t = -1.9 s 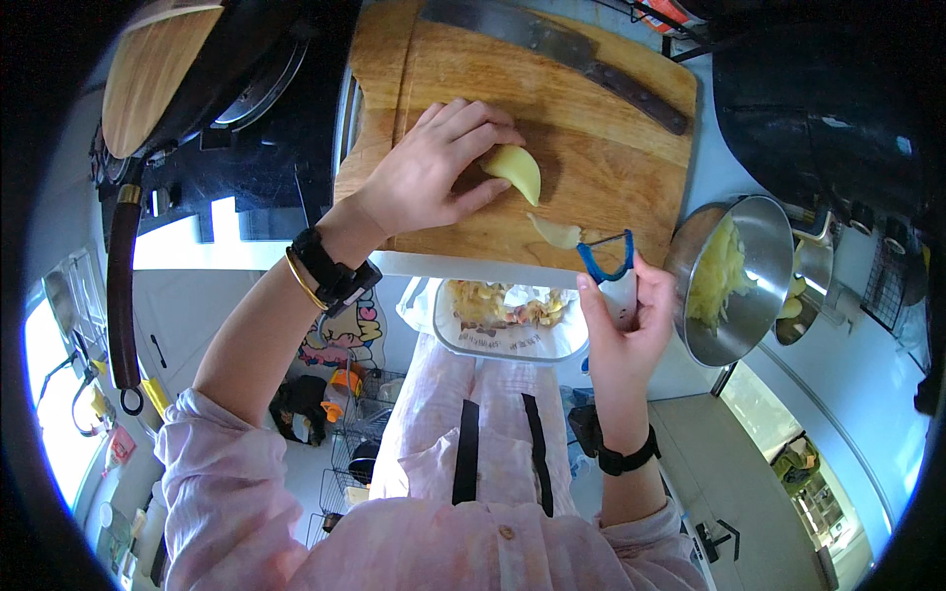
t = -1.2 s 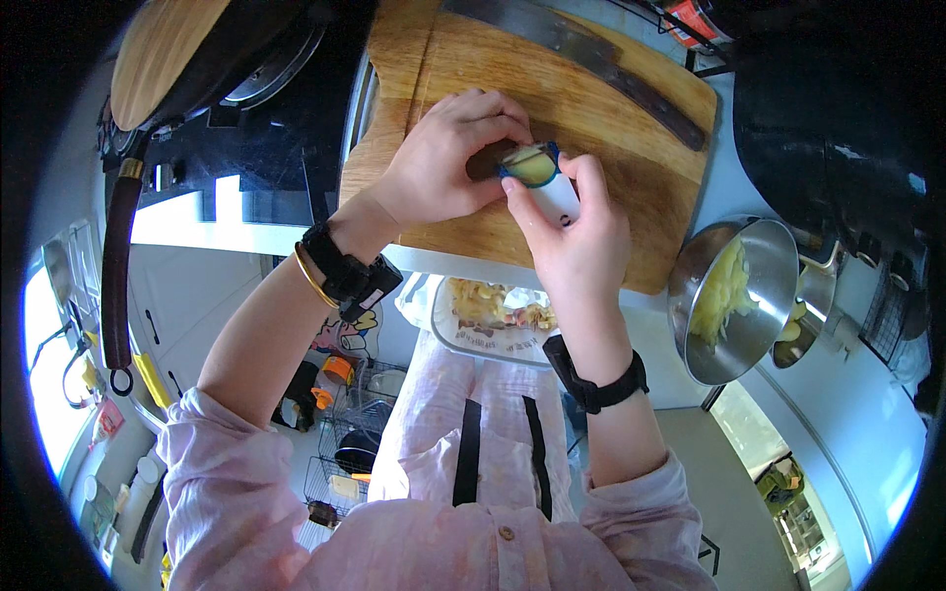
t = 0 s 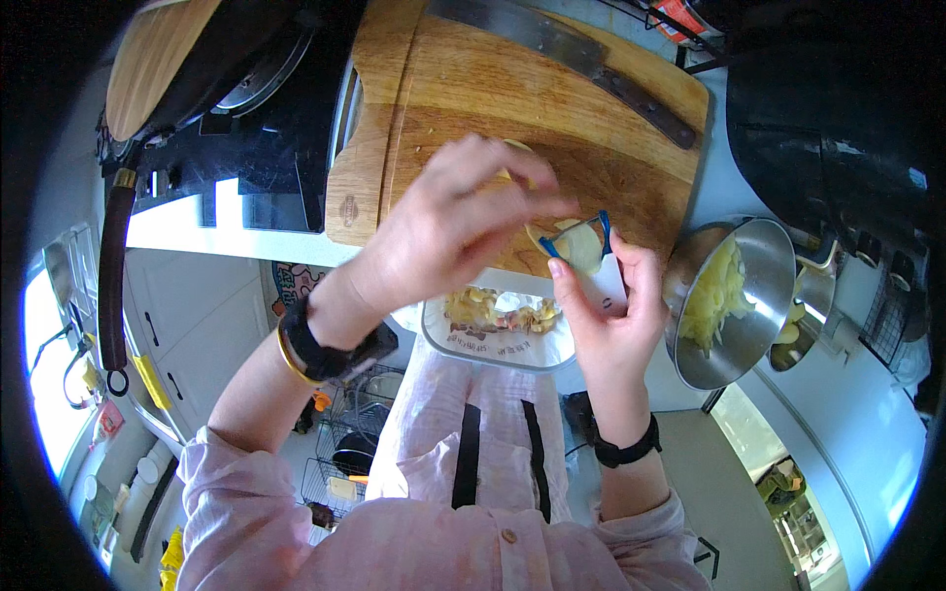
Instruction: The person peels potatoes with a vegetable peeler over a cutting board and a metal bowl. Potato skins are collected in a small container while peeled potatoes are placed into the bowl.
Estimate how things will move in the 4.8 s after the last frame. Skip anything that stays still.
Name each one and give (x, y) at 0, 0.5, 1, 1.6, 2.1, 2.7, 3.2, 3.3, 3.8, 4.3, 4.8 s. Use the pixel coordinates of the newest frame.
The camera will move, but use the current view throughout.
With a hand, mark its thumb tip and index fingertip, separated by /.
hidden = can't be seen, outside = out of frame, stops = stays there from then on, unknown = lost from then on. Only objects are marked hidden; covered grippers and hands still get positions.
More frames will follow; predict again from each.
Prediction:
blue and white vegetable peeler: (590, 266) (607, 330) (604, 358) (598, 364) (591, 337) (531, 176) (546, 209) (552, 218) (606, 294) (615, 328) (605, 274)
thin potato slice: (541, 236) (539, 249) (537, 259) (690, 327) hidden hidden hidden hidden hidden hidden hidden
thin potato slice: (582, 247) (576, 265) (554, 246) (720, 294) hidden hidden hidden hidden hidden hidden hidden
thin potato slice: hidden hidden hidden hidden hidden hidden hidden (537, 196) (611, 280) hidden hidden
left hand: (514, 220)/(559, 190) (534, 262)/(560, 243) (508, 252)/(529, 228) (644, 316)/(664, 289) (525, 211)/(559, 149) (488, 181)/(504, 140) (497, 188)/(512, 142) (504, 186)/(516, 143) (517, 181)/(529, 130) (632, 323)/(671, 302) (536, 186)/(569, 128)
right hand: (550, 268)/(603, 242) (568, 338)/(624, 305) (572, 367)/(621, 337) (563, 379)/(603, 349) (558, 340)/(602, 312) (492, 172)/(543, 160) (509, 206)/(557, 186) (516, 217)/(564, 198) (567, 300)/(614, 277) (567, 331)/(618, 299) (571, 281)/(618, 260)

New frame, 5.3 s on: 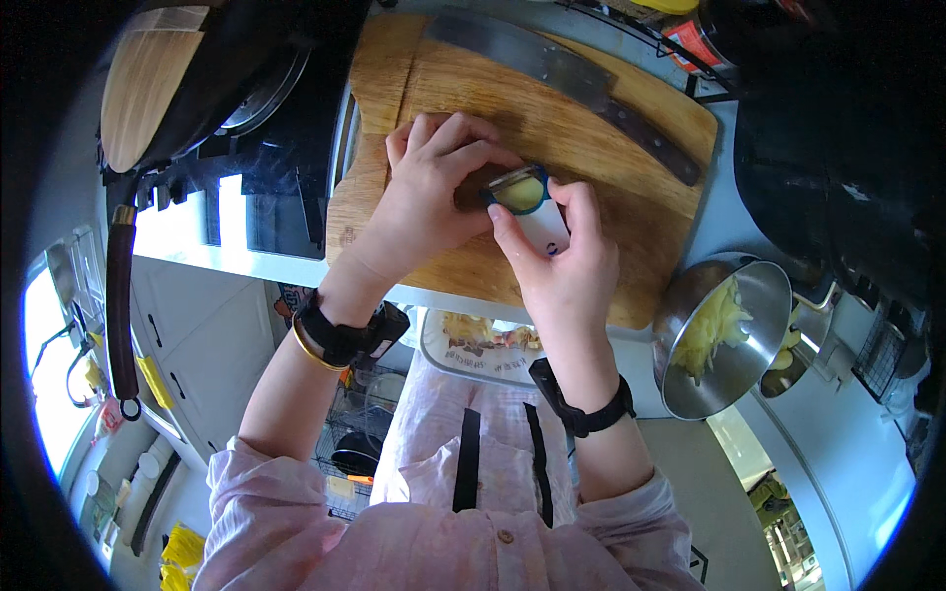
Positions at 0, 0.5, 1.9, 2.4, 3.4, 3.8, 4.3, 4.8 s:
blue and white vegetable peeler: (532, 210) (534, 215) (586, 335) (602, 353) (577, 297) (542, 197) (541, 220) (548, 232)
left hand: (488, 210)/(508, 167) (494, 212)/(519, 170) (579, 330)/(589, 283) (566, 326)/(595, 288) (482, 200)/(507, 145) (496, 201)/(508, 166) (503, 215)/(517, 171) (496, 212)/(529, 178)
right hand: (490, 211)/(543, 191) (495, 216)/(546, 197) (547, 338)/(600, 313) (564, 356)/(619, 326) (540, 299)/(588, 278) (502, 198)/(552, 182) (505, 222)/(555, 204) (509, 236)/(557, 211)

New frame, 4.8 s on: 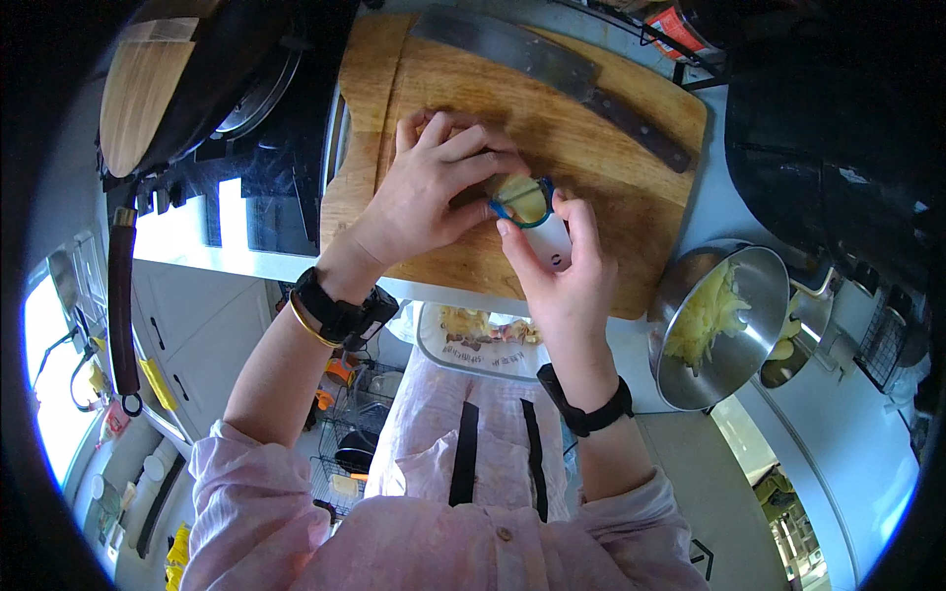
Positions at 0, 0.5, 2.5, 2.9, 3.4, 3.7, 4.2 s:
blue and white vegetable peeler: (537, 223) (549, 264) (529, 203) (539, 220) (554, 254) (565, 300) (586, 363)
thin potato slice: hidden hidden hidden hidden (552, 229) (557, 282) hidden
left hand: (486, 205)/(517, 170) (501, 208)/(519, 174) (488, 197)/(510, 163) (488, 203)/(528, 171) (505, 206)/(531, 176) (506, 201)/(537, 173) (524, 325)/(561, 287)
right hand: (498, 228)/(546, 202) (515, 270)/(559, 242) (491, 208)/(542, 191) (501, 228)/(550, 206) (521, 257)/(562, 232) (532, 302)/(574, 282) (550, 371)/(602, 342)

